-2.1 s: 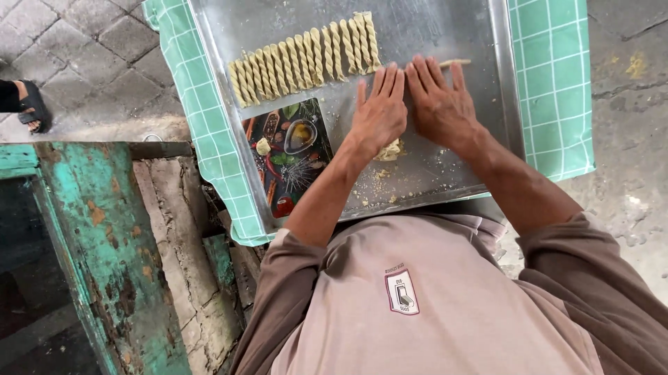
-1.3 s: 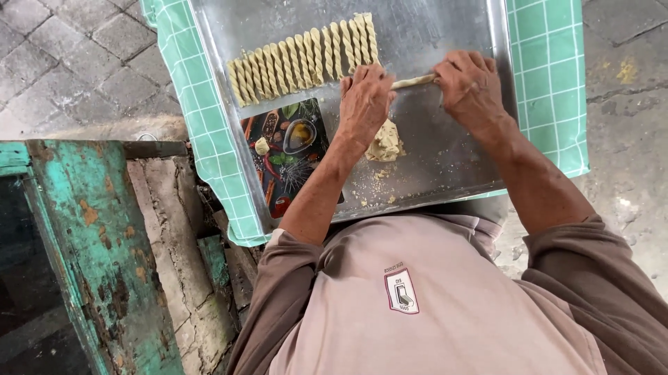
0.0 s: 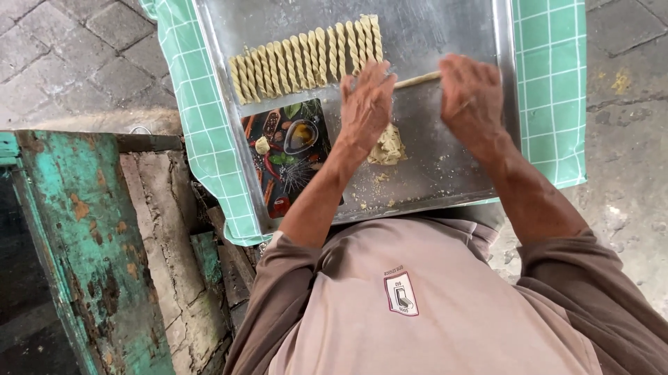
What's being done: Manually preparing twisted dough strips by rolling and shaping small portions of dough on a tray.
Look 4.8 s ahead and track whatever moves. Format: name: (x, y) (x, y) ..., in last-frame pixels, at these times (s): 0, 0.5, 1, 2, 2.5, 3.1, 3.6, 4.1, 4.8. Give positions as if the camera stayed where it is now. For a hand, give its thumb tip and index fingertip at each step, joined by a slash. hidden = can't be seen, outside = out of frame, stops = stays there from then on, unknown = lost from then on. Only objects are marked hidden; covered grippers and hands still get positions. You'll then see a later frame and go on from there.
rolled dough strip: (420, 79) (427, 67) (429, 64) (431, 75) (427, 82) (435, 81) (437, 66) (442, 79) (435, 81)
left hand: (382, 88)/(393, 83) (396, 103)/(404, 66) (398, 96)/(406, 60) (408, 113)/(407, 75) (380, 95)/(401, 69) (401, 109)/(413, 93) (405, 103)/(412, 64) (375, 98)/(384, 78) (396, 89)/(398, 93)
right hand: (442, 77)/(440, 64) (414, 95)/(410, 57) (406, 92)/(412, 52) (406, 120)/(414, 74) (418, 102)/(420, 72) (427, 112)/(428, 80) (414, 94)/(423, 52) (479, 88)/(479, 74) (409, 84)/(412, 81)

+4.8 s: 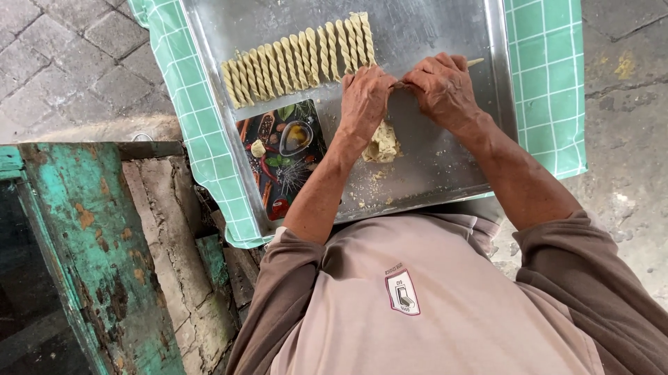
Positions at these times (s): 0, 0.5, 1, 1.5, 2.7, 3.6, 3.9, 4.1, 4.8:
rolled dough strip: (428, 76) (418, 79) (422, 81) (411, 83) (403, 84) (406, 92) (434, 85) (432, 85) (438, 59)
left hand: (389, 86)/(392, 89) (393, 90)/(396, 92) (389, 87)/(387, 93) (335, 98)/(334, 87) (369, 131)/(369, 114) (406, 162)/(405, 133) (396, 153)/(395, 144) (402, 138)/(402, 111) (398, 97)/(407, 59)
right hand: (402, 81)/(405, 78) (408, 77)/(411, 78) (436, 80)/(436, 69) (439, 77)/(442, 79) (412, 110)/(413, 98) (423, 89)/(420, 85) (467, 74)/(454, 79) (433, 90)/(439, 61) (409, 54)/(411, 1)

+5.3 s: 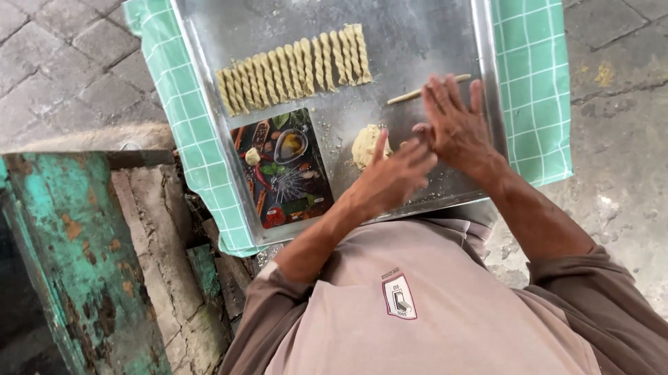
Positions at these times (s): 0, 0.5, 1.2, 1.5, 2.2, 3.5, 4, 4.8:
rolled dough strip: (428, 90) (420, 59) (435, 108) (414, 96) (428, 87) (426, 86) (425, 93) (428, 113)
left hand: (425, 179)/(438, 152) (358, 181)/(363, 160) (271, 145)/(265, 127) (321, 138)/(320, 119) (394, 130)/(402, 86) (397, 127)/(405, 86) (334, 125)/(341, 90) (398, 124)/(405, 115)
right hand: (413, 125)/(423, 87) (383, 66)/(385, 19) (442, 108)/(437, 84) (406, 96)/(405, 94) (415, 109)/(428, 69) (412, 115)/(430, 68) (390, 125)/(397, 79) (453, 97)/(443, 94)

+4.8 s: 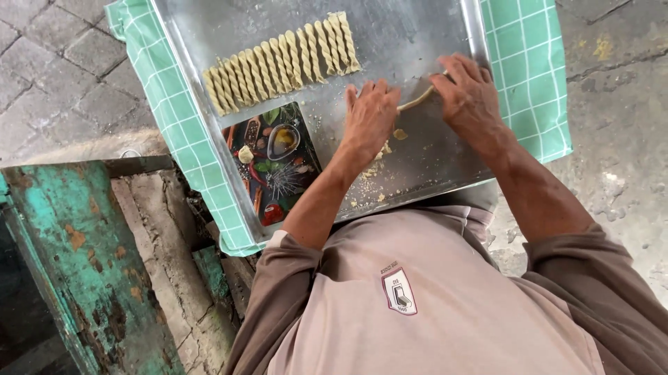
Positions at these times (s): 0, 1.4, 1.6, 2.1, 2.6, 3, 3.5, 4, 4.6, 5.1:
rolled dough strip: (420, 99) (399, 83) (402, 85) (399, 75) (388, 83) (379, 89) (382, 93) (385, 104) (385, 116) (375, 118)
left hand: (390, 113)/(396, 103) (382, 100)/(383, 92) (386, 92)/(384, 94) (381, 95)/(389, 86) (377, 98)/(387, 97) (374, 108)/(378, 106) (370, 110)/(381, 99) (365, 112)/(369, 105) (368, 130)/(372, 119) (359, 124)/(362, 115)
right hand: (444, 81)/(434, 78) (411, 80)/(406, 77) (407, 81)/(409, 81) (413, 62)/(409, 51) (392, 72)/(390, 61) (387, 75)/(378, 72) (386, 77)/(385, 77) (401, 101)/(400, 97) (391, 110)/(395, 110) (382, 132)/(384, 117)

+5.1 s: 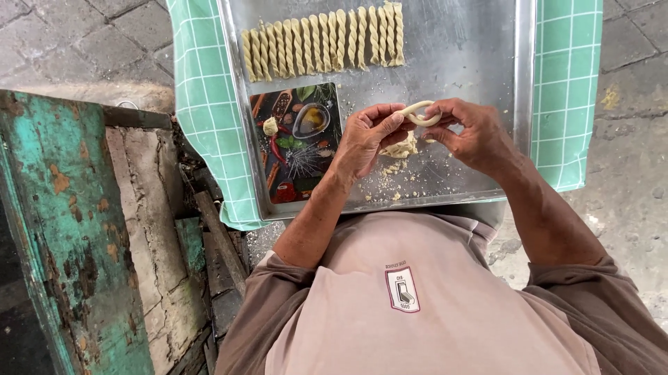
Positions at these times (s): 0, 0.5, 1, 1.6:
left hand: (403, 115)/(406, 108) (403, 114)/(404, 108) (388, 112)/(390, 107) (393, 117)/(396, 110)

